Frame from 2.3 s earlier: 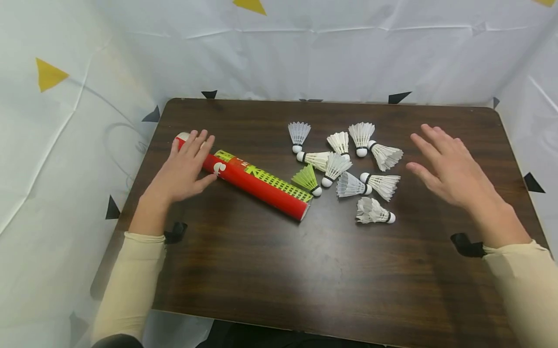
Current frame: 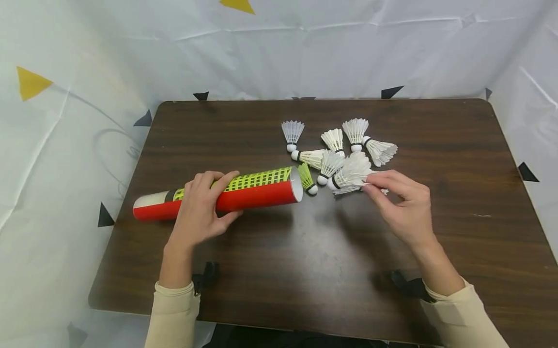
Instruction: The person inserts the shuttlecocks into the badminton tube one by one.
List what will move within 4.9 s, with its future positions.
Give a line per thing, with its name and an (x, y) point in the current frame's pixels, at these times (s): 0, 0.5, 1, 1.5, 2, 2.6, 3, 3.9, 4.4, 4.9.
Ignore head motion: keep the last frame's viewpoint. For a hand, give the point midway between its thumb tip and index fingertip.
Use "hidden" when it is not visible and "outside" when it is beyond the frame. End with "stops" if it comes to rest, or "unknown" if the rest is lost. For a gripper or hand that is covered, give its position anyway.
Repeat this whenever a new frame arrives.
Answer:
red and yellow badminton tube: (221, 196) (234, 201) (236, 199) (238, 199) (237, 200) (232, 199) stops
white feather shuttlecock: (351, 174) (324, 179) (318, 187) (319, 192) hidden hidden hidden hidden hidden hidden
white feather shuttlecock: (377, 178) (377, 178) (377, 178) (377, 178) (377, 178) (377, 178) (377, 178) (377, 178) (381, 177) (390, 167)
left hand: (245, 194) (258, 197) (260, 197) (263, 198) (263, 199) (256, 197) stops
right hand: (363, 187) (336, 192) (319, 201) (316, 201) (315, 202) (340, 190) (391, 173) (380, 184) (387, 182) (398, 175)

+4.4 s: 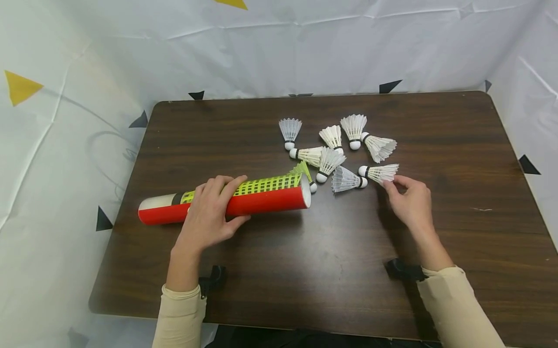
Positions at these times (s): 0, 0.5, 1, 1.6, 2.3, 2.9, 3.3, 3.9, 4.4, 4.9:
white feather shuttlecock: (380, 174) (389, 164) (354, 171) (318, 190) (313, 193) (311, 192) hidden hidden hidden hidden
right hand: (386, 178) (397, 171) (366, 183) (328, 202) (313, 205) (308, 204) (309, 208) (309, 211) (322, 200) (370, 168)

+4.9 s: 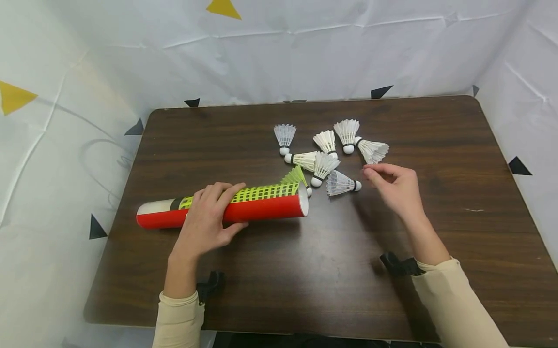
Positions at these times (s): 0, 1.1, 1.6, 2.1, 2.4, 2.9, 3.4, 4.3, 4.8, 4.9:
white feather shuttlecock: (371, 150) (372, 146) (373, 148) (382, 147) (381, 147) (352, 159) (325, 185) (309, 196) stops
right hand: (363, 170) (369, 156) (378, 156) (388, 155) (388, 155) (366, 172) (340, 198) (312, 211) (307, 210) (307, 209)

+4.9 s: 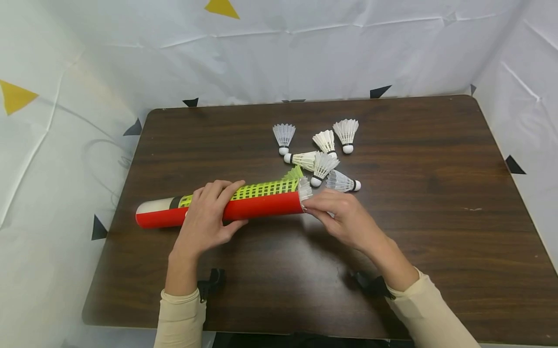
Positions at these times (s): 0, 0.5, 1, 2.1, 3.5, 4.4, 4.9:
pale grey plastic shuttlecock: (341, 182) (341, 182) (341, 182) (341, 182) (340, 187) (357, 174) (356, 174)
right hand: (307, 208) (304, 208) (305, 212) (313, 212) (341, 185) (363, 182) (368, 184)

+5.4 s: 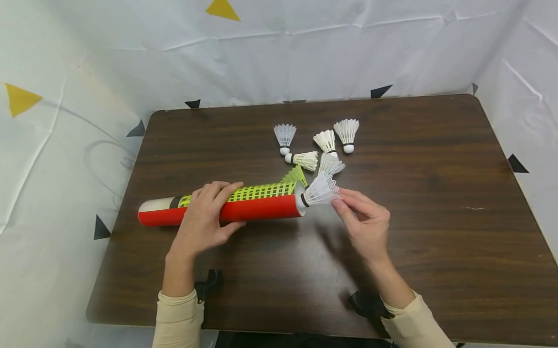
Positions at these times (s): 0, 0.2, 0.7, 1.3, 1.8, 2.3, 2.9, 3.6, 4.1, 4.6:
pale grey plastic shuttlecock: (319, 192) (311, 194) (305, 196) (302, 197) hidden hidden hidden hidden hidden hidden
right hand: (335, 199) (324, 203) (310, 208) (304, 206) (301, 204) (300, 208) (300, 210) (322, 194) (341, 166) (337, 167)

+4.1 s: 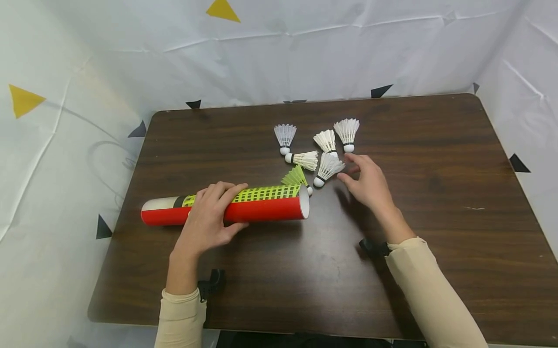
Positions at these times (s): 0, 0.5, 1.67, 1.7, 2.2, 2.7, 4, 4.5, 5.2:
white feather shuttlecock: (328, 169) (327, 170) (338, 177) (338, 177) (341, 182) (327, 189) (304, 195) (303, 194) hidden
right hand: (341, 165) (337, 166) (351, 182) (352, 183) (354, 193) (343, 203) (306, 213) stops

